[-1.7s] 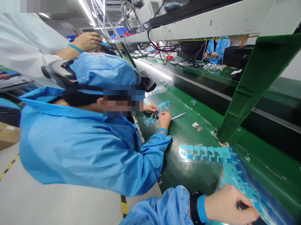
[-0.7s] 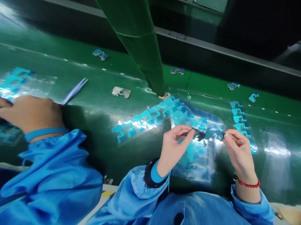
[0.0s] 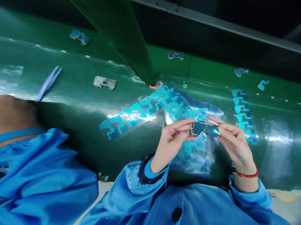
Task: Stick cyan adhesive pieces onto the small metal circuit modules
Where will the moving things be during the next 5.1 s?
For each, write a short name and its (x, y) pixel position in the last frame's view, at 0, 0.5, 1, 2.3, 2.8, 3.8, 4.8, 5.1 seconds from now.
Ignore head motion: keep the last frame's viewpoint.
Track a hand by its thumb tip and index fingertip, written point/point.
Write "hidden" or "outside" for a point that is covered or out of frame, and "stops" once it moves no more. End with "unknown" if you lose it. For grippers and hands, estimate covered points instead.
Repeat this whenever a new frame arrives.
left hand: (192, 130)/(196, 120) (197, 138)/(199, 123) (196, 137)/(200, 123) (196, 139)/(199, 121) (196, 140)/(200, 122) (194, 138)/(199, 122) (196, 139)/(200, 122) (198, 137)/(199, 122)

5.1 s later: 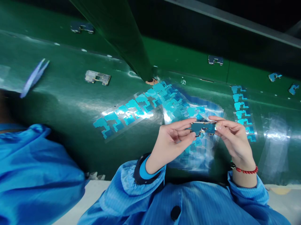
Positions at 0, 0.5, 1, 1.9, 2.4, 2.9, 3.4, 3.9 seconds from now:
small metal circuit module: (203, 128) (202, 128) (202, 128) (201, 129) (201, 130) (201, 129) (194, 119) (200, 131)
cyan adhesive piece: (203, 128) (203, 127) (203, 127) (202, 128) (201, 128) (201, 128) (194, 119) (200, 131)
left hand: (197, 135)/(198, 119) (197, 133)/(196, 119) (198, 132)/(197, 119) (197, 134)/(196, 120) (198, 132)/(196, 120) (198, 132)/(196, 119) (194, 122)/(188, 116) (212, 146)/(208, 145)
right hand: (215, 126)/(216, 128) (216, 126)/(215, 127) (214, 126)/(215, 127) (215, 127)/(216, 127) (216, 127)/(217, 126) (215, 126)/(216, 124) (214, 124)/(211, 121) (216, 126)/(212, 128)

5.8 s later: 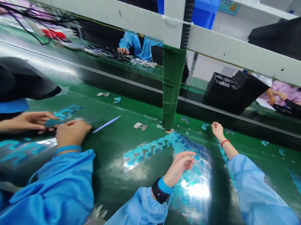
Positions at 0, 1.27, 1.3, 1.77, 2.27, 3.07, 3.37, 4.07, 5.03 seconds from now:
small metal circuit module: (140, 126) hidden hidden hidden (154, 129) (186, 171) (187, 176) (187, 171) (188, 169)
cyan adhesive piece: hidden hidden hidden hidden hidden hidden (193, 168) (209, 159) (225, 176)
left hand: (193, 157)/(194, 155) (155, 128)/(151, 124) (156, 128)/(151, 125) unknown

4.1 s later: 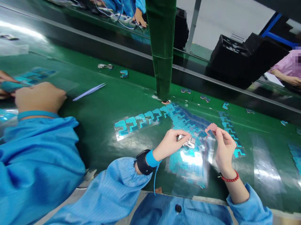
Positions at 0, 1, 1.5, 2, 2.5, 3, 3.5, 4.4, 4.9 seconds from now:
small metal circuit module: (187, 141) (189, 139) (190, 136) (191, 155) (184, 160) (184, 159) (191, 145) (201, 142) (201, 142)
cyan adhesive piece: (211, 129) (227, 146) (223, 144) (219, 141) (199, 144) (203, 144) (210, 136) (202, 144) (201, 143)
left hand: (190, 137)/(192, 140) (192, 136)/(188, 133) (189, 133)/(188, 132) (196, 142)/(197, 146) (200, 142)/(192, 151) (199, 144)/(190, 151) (191, 141)/(196, 135) (197, 138)/(200, 136) (193, 143)/(201, 136)
right hand: (217, 131)/(214, 129) (235, 143)/(226, 144) unknown

